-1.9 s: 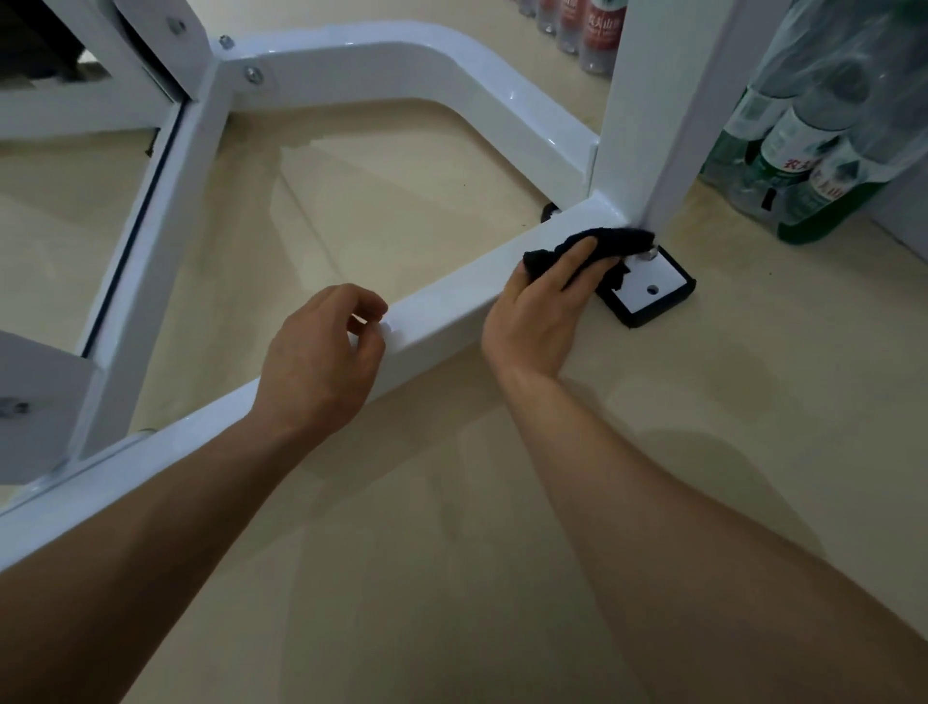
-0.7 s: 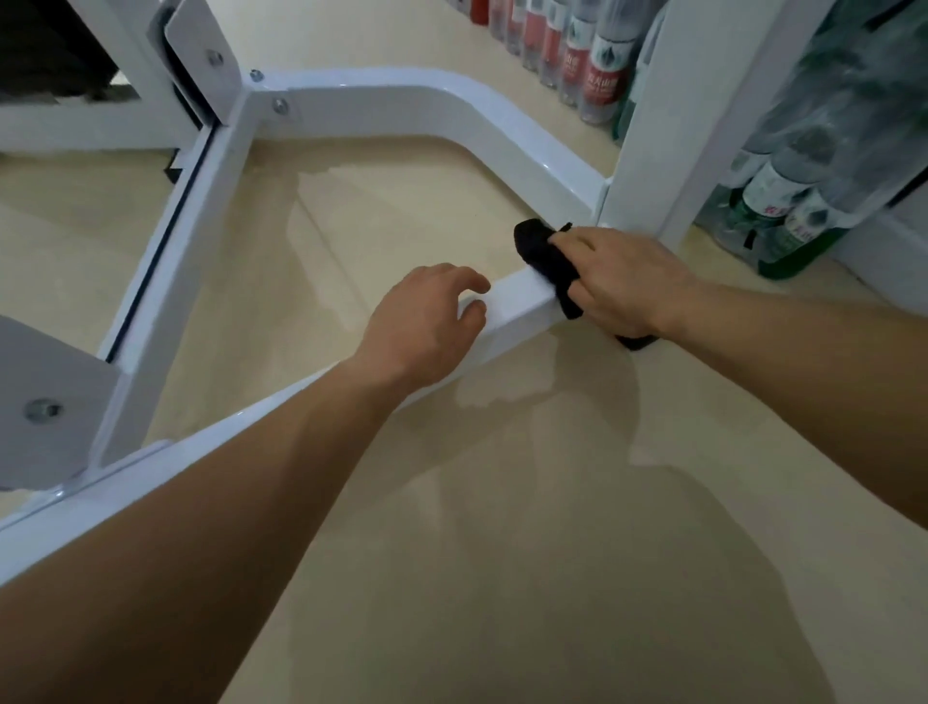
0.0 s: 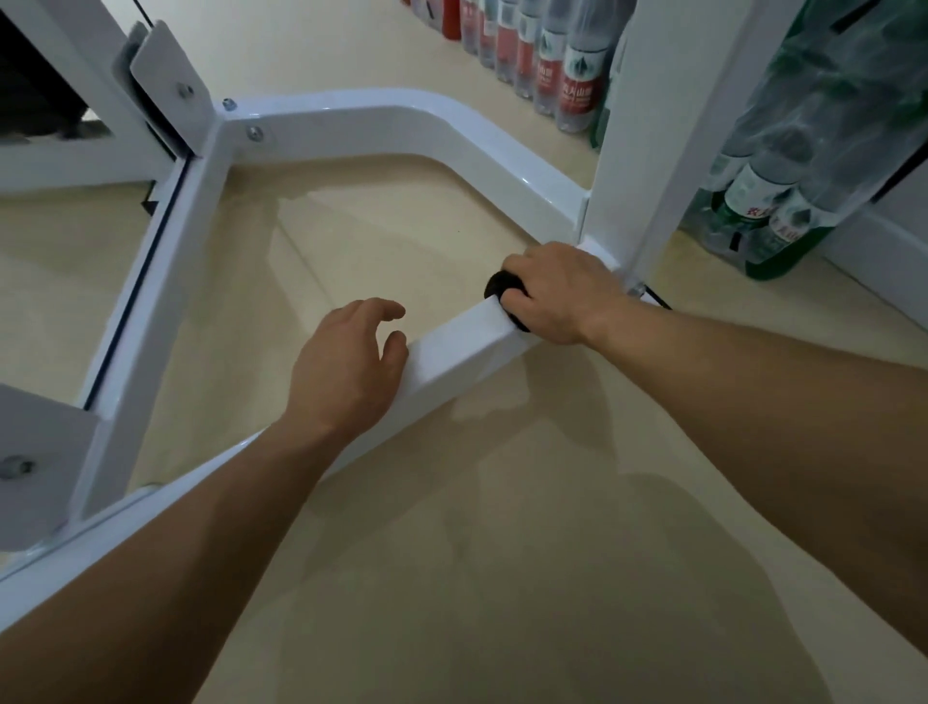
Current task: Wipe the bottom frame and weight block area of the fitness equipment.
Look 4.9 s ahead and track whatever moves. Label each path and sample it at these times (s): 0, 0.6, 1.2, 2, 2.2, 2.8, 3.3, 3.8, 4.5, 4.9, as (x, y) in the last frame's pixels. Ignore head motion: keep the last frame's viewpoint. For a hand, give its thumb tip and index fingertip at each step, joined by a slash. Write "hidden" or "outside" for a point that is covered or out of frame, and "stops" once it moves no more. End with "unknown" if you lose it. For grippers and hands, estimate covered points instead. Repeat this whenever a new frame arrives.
black cleaning cloth: (506, 290) (419, 343) (346, 397) (308, 428) (361, 396) (199, 497) (486, 324) (492, 317) (349, 398) (167, 518)
left hand: (393, 330)/(396, 307) (278, 369)/(294, 350) (326, 386)/(332, 366) (292, 411)/(291, 400) (345, 385)/(340, 367) (170, 491)/(170, 475) (476, 308)/(463, 290) (484, 304)/(480, 288) (339, 401)/(330, 394) (115, 562)/(126, 510)
right hand: (504, 280)/(521, 282) (412, 337)/(429, 326) (327, 415)/(338, 364) (303, 426)/(323, 399) (356, 391)/(373, 367) (191, 498)/(225, 462) (486, 320)/(489, 296) (495, 311)/(509, 295) (347, 401)/(359, 378) (165, 514)/(167, 485)

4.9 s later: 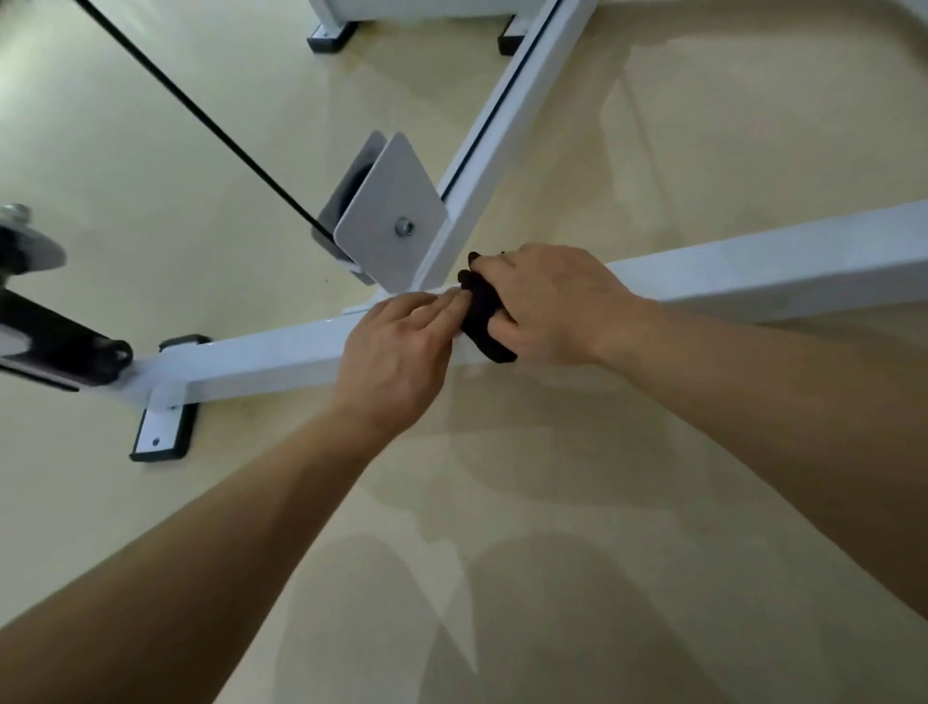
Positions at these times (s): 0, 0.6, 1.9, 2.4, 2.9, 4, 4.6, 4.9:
black cleaning cloth: (484, 312) (330, 353) (212, 354) (383, 353) (578, 294) (581, 292) (489, 127) (478, 125)
left hand: (442, 328)/(458, 293) (340, 372)/(317, 323) (191, 354)/(201, 348) (359, 347)/(370, 346) (547, 293)/(562, 244) (540, 294)/(571, 241) (476, 159)/(474, 138) (484, 171)/(463, 135)
right hand: (491, 306)/(491, 286) (343, 363)/(321, 331) (217, 344)/(234, 337) (407, 354)/(411, 325) (615, 285)/(591, 254) (614, 270)/(588, 233) (520, 117)/(486, 84) (519, 144)/(482, 106)

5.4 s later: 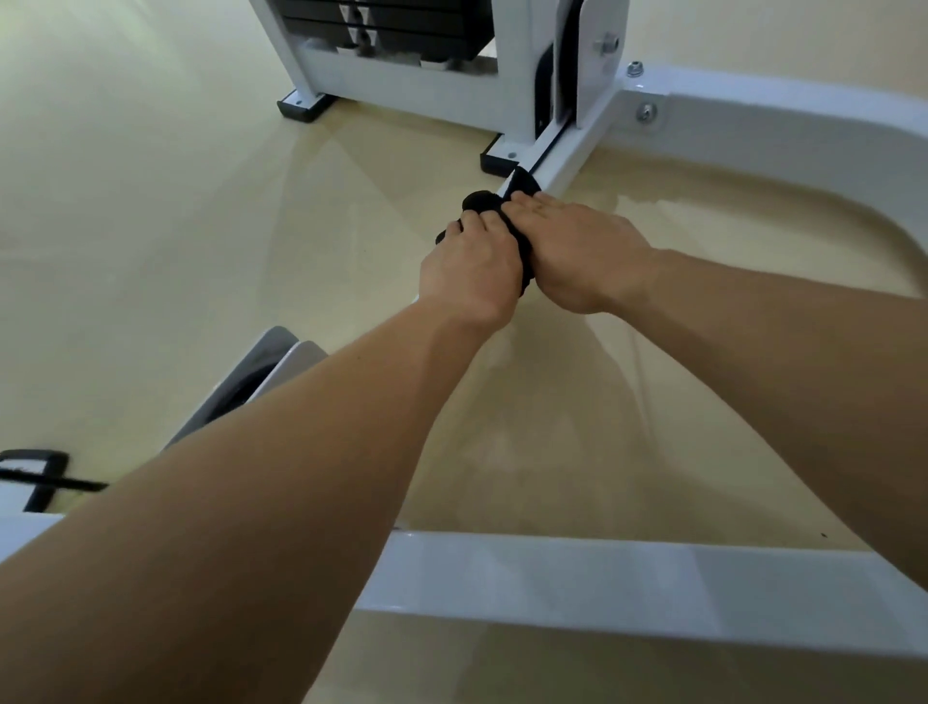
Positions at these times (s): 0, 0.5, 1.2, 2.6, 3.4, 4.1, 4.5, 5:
black cleaning cloth: (502, 215) (554, 152) (424, 301) (536, 177) (421, 331) (287, 390) (289, 374) (274, 396)
left hand: (493, 268)/(483, 219) (541, 192)/(538, 146) (425, 343)/(421, 308) (531, 205)/(519, 166) (412, 368)/(412, 316) (102, 555)/(131, 484) (30, 534)/(58, 521) (127, 453)/(171, 441)
right hand: (531, 242)/(504, 191) (568, 182)/(559, 128) (468, 339)/(430, 294) (556, 195)/(541, 148) (450, 349)/(409, 318) (330, 377)/(312, 296) (287, 373)/(336, 299) (256, 416)/(326, 344)

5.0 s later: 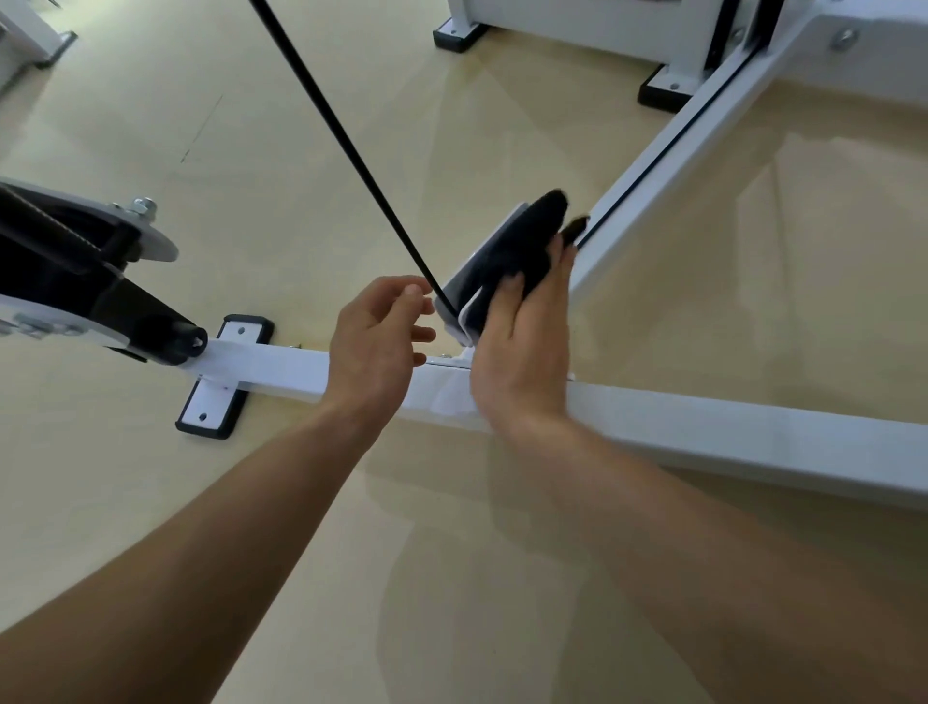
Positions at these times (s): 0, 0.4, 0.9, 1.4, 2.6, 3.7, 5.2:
black cleaning cloth: (519, 258) (528, 271) (510, 313) (495, 329) (362, 344) (473, 265) (460, 291)
left hand: (412, 289)/(433, 288) (421, 290)/(443, 296) (405, 310)/(430, 317) (400, 319)/(424, 325) (335, 332)/(362, 313) (452, 253)/(474, 241) (443, 263)/(479, 247)
right hand: (517, 266)/(556, 225) (515, 290)/(545, 243) (490, 347)/(500, 324) (472, 354)/(470, 343) (412, 454)/(402, 402) (518, 323)/(545, 238) (541, 296)/(515, 214)

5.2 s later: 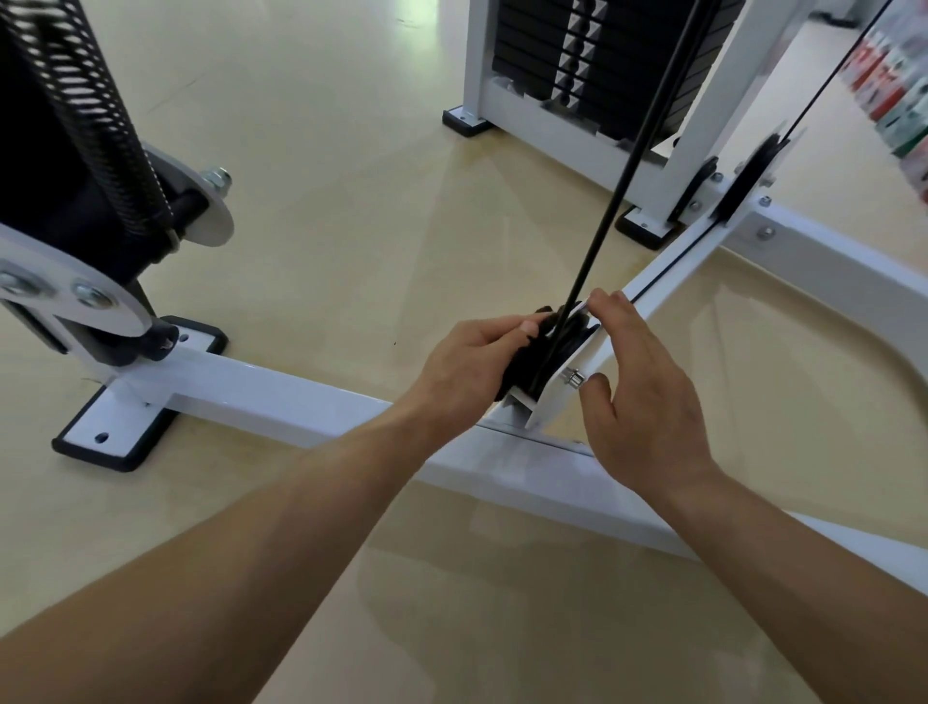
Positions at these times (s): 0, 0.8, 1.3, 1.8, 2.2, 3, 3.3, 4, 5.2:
black cleaning cloth: (534, 353) (511, 391) (505, 400) (499, 422) (505, 419) (451, 450) (483, 477) (781, 465) outside
left hand: (526, 323)/(560, 316) (503, 347)/(532, 335) (482, 277)/(544, 341) (486, 311)/(543, 362) (504, 305)/(553, 353) (491, 356)/(516, 369) (536, 396)/(552, 384) (789, 386)/(815, 384) outside
right hand: (606, 374)/(598, 295) (596, 376)/(593, 302) (578, 381)/(589, 306) (576, 377)/(588, 305) (578, 380)/(591, 305) (572, 391)/(590, 304) (585, 428)/(594, 333) (779, 481)/(821, 372) outside

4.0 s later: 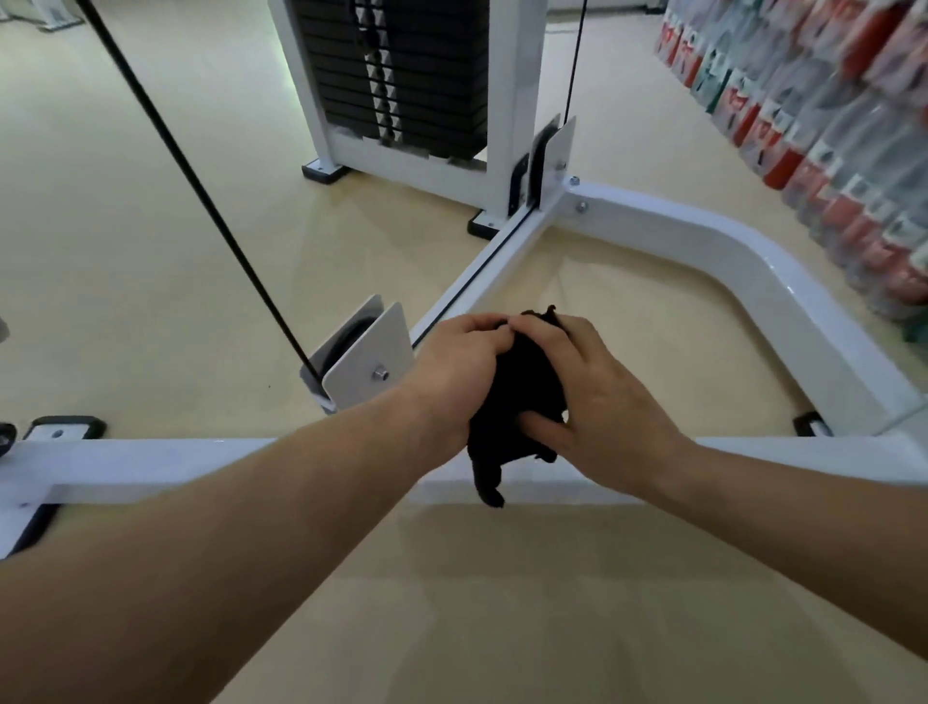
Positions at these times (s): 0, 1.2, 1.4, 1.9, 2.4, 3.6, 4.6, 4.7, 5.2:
black cleaning cloth: (515, 399) (795, 455) (848, 455) (879, 541) outside hidden hidden hidden hidden
left hand: (507, 335)/(530, 328) (730, 426)/(737, 434) (735, 426)/(737, 437) (785, 495)/(789, 474) outside unknown
right hand: (517, 412)/(512, 317) (785, 463)/(785, 428) (844, 457)/(846, 432) (875, 549)/(860, 498) outside unknown

